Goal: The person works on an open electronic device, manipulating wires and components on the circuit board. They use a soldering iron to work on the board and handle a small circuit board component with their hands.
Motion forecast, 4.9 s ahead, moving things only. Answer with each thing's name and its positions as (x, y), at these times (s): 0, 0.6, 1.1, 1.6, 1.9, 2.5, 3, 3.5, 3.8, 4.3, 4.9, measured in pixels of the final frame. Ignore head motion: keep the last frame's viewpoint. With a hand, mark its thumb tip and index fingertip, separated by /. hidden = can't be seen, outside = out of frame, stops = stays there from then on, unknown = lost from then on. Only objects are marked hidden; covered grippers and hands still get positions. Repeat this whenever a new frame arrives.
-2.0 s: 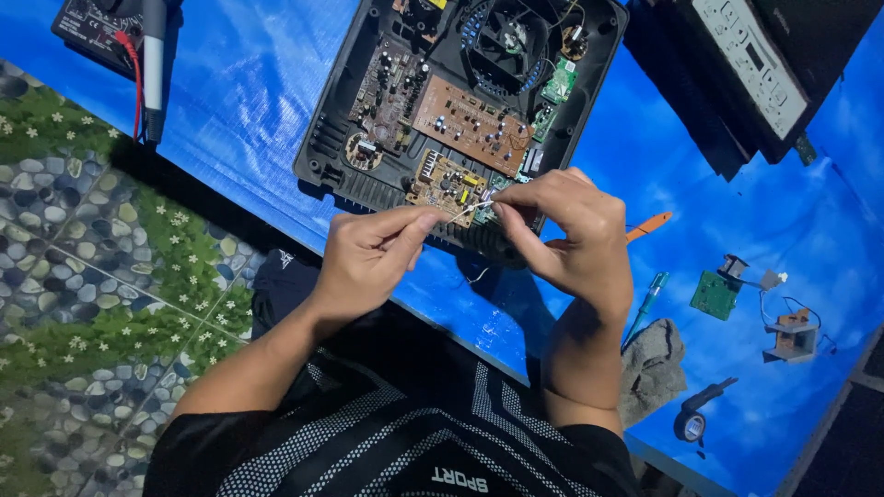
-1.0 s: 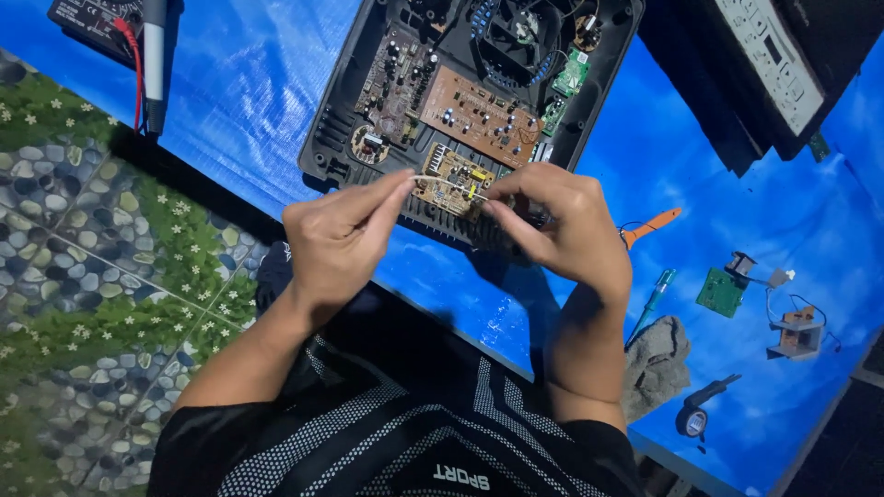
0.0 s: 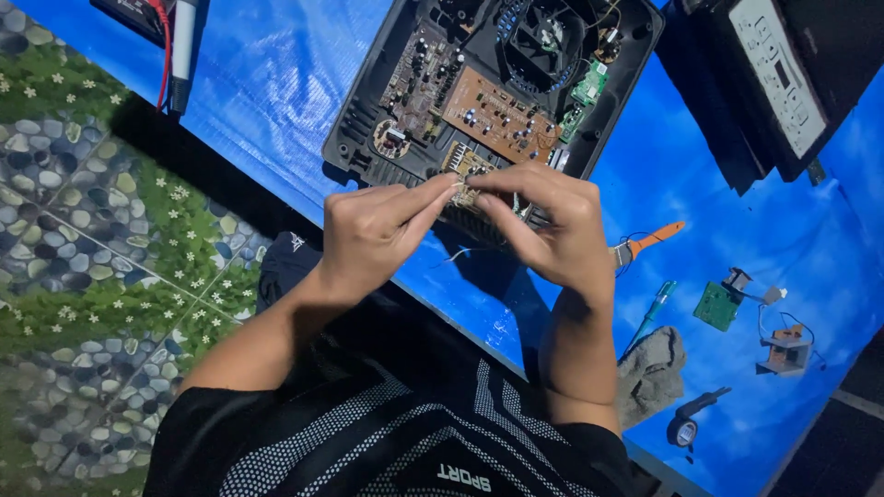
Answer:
thin white wire: (460, 185) (460, 188) (453, 196) (480, 92) (472, 80) (468, 84) (485, 165) stops
left hand: (439, 186)/(458, 172) (428, 195)/(446, 181) (430, 199)/(450, 177) (426, 120)/(422, 90) (444, 119)/(439, 80) (456, 134)/(438, 83) (451, 133)/(435, 81) stops
right hand: (483, 194)/(471, 182) (487, 183)/(481, 188) (470, 195)/(461, 194) (491, 93)/(494, 86) (483, 81)/(492, 73) (480, 84)/(482, 78) (477, 84)/(476, 79) (483, 81)/(475, 72) (477, 75)/(472, 73) (473, 75)/(470, 69) (468, 76)/(472, 70)

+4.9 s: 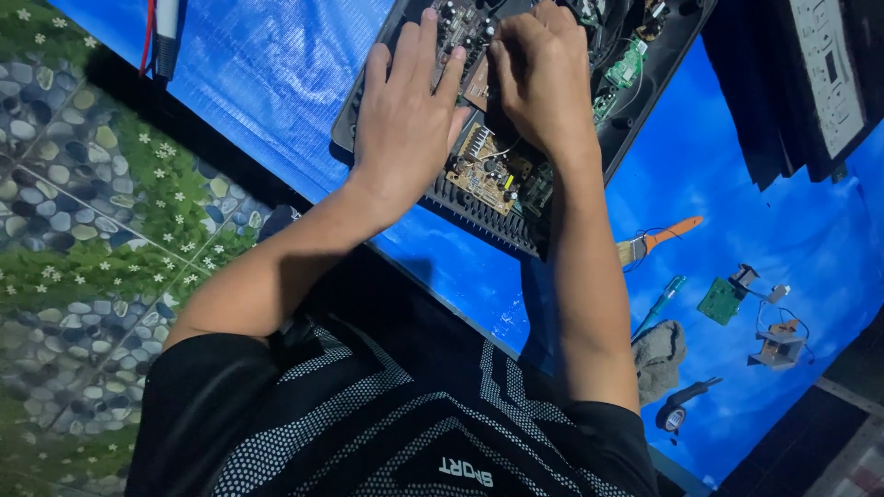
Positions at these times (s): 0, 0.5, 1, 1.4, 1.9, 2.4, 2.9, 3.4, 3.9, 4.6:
thin white wire: (506, 148) (503, 153) (519, 64) (526, 75) (528, 80) (527, 79) (543, 58) (539, 13) (525, 3) (497, 28)
left hand: (466, 104)/(455, 45) (466, 104)/(457, 46) (468, 106)/(454, 46) (468, 105)/(451, 47) (468, 107)/(452, 49) (467, 108)/(453, 51) (469, 105)/(453, 48) (471, 102)/(454, 46) (476, 120)/(486, 66) (499, 147)/(454, 106)
right hand: (497, 43)/(502, 38) (500, 55)/(498, 48) (550, 106)/(551, 72) (512, 162)/(511, 130) (487, 168)/(486, 145) (490, 174)/(483, 156) (524, 137)/(519, 125) (516, 101)/(519, 72) (505, 80)/(495, 58) (491, 92)/(484, 68)

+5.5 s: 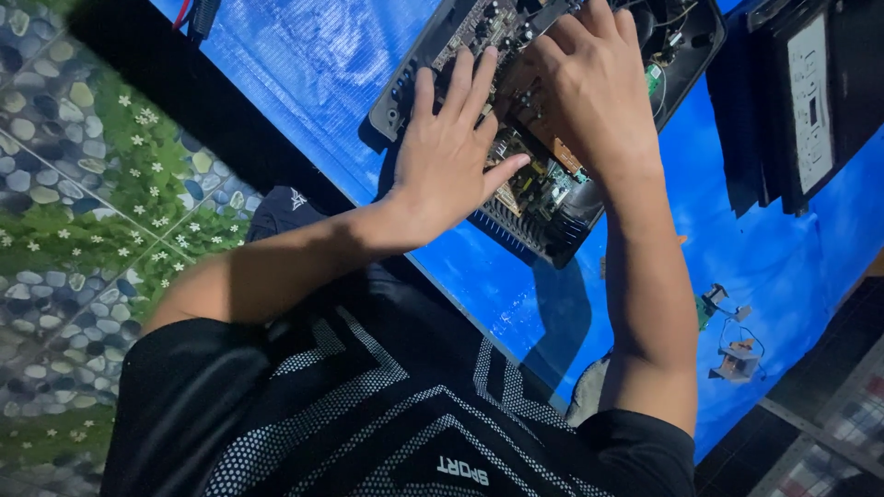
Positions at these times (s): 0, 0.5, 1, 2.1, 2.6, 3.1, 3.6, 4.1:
thin white wire: (550, 23) (556, 22) (556, 29) (546, 34) (553, 32) (565, 32) (568, 47) (584, 52)
left hand: (524, 151)/(471, 112) (514, 126)/(500, 64) (540, 57)/(555, 47) (511, 79)/(510, 76) (490, 80)/(489, 85) (542, 83)/(541, 39) (525, 87)/(538, 79) (526, 82)/(536, 69)
right hand: (537, 66)/(538, 54) (567, 59)/(563, 52) (581, 58)/(593, 40) (545, 67)/(548, 64) (556, 66)/(548, 54) (574, 75)/(583, 60) (561, 80)/(571, 70) (581, 68)/(599, 49)

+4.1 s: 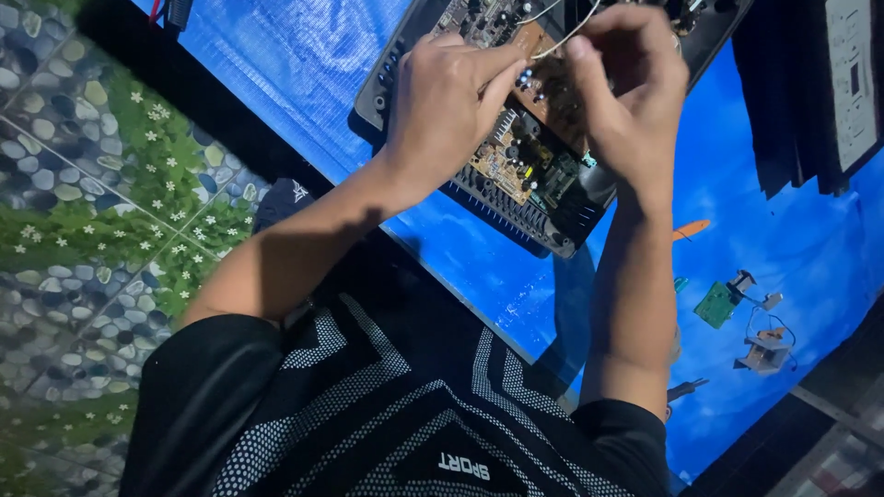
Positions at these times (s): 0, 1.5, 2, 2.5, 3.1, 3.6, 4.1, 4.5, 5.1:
thin white wire: (573, 30) (530, 1) (526, 4) (516, 10) (510, 13) (507, 16) (505, 19) (500, 24) (500, 26)
left hand: (512, 66)/(522, 51) (481, 91)/(497, 58) (476, 90)/(489, 53) (475, 92)/(478, 82) (474, 88)/(478, 82) (477, 89)/(477, 84) (479, 87)/(477, 78) (476, 89)/(478, 79) (474, 92)/(473, 90)
right hand: (571, 47)/(589, 26) (524, 28)/(522, 20) (521, 36)/(520, 19) (511, 51)/(511, 34) (507, 48)/(507, 33) (508, 58)/(511, 38) (509, 54)/(513, 33) (514, 59)/(509, 39) (513, 56)/(510, 41)

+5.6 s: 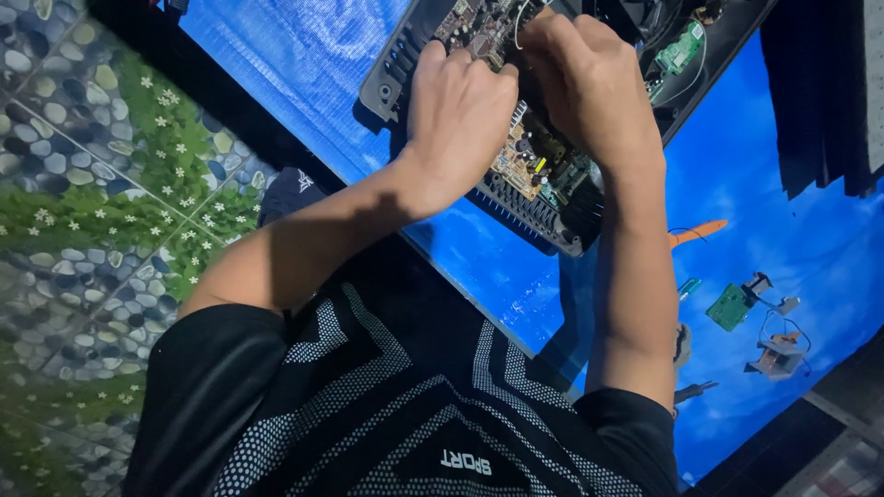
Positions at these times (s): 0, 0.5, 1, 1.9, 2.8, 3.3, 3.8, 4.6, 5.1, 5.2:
thin white wire: (518, 19) (511, 32) (552, 22) (773, 27) stops
thin black wire: hidden hidden (667, 243) (667, 243) (667, 243) (678, 232) (659, 223) (656, 218) (660, 199) (639, 200)
left hand: (493, 84)/(491, 93) (491, 85)/(489, 92) (484, 93)/(483, 106) (442, 45)/(454, 17) (494, 242)/(490, 251) (530, 274)/(528, 281) (531, 273)/(535, 281) (537, 261)/(539, 267) (513, 242)/(522, 240) (508, 228)/(526, 210)
right hand: (531, 53)/(529, 32) (534, 61)/(531, 50) (544, 72)/(546, 51) (624, 47)/(647, 14) (696, 258)/(716, 237) (705, 248)/(711, 238) (689, 246)/(692, 234) (669, 244)/(689, 232) (673, 231)/(677, 222) (644, 234)/(657, 225)

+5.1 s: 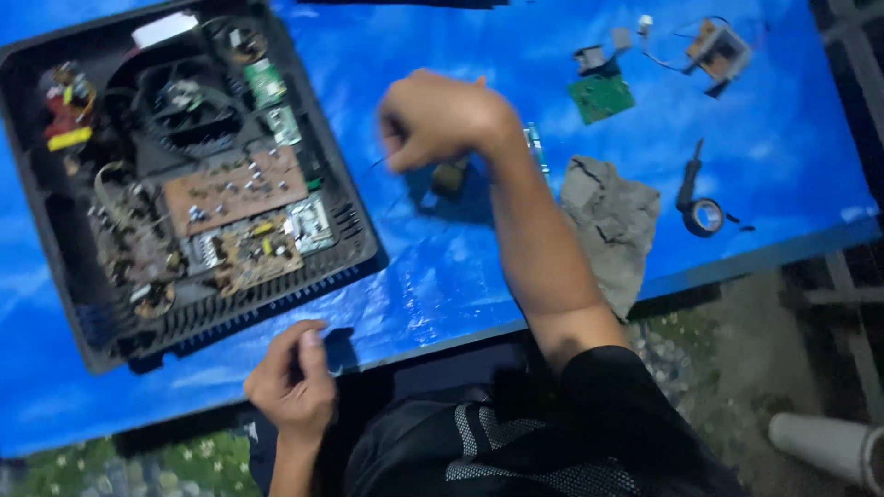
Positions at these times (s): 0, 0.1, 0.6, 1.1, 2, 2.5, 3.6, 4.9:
thin black wire: (378, 163) (363, 188) (275, 331) hidden hidden (262, 357) (301, 309) (330, 321)
left hand: (309, 335)/(318, 323) (290, 337)/(294, 309) (267, 350)/(274, 347) (227, 392)/(248, 378) (294, 337)/(279, 316) (254, 375)/(272, 354) (269, 355)/(274, 325) (316, 339)/(321, 308)
right hand: (407, 166)/(405, 156) (364, 217)/(354, 208) (311, 310)/(307, 309) (295, 310)/(301, 311) (278, 322)/(261, 311) (256, 368)/(267, 364) (333, 289)/(319, 292) (325, 329)/(325, 322)

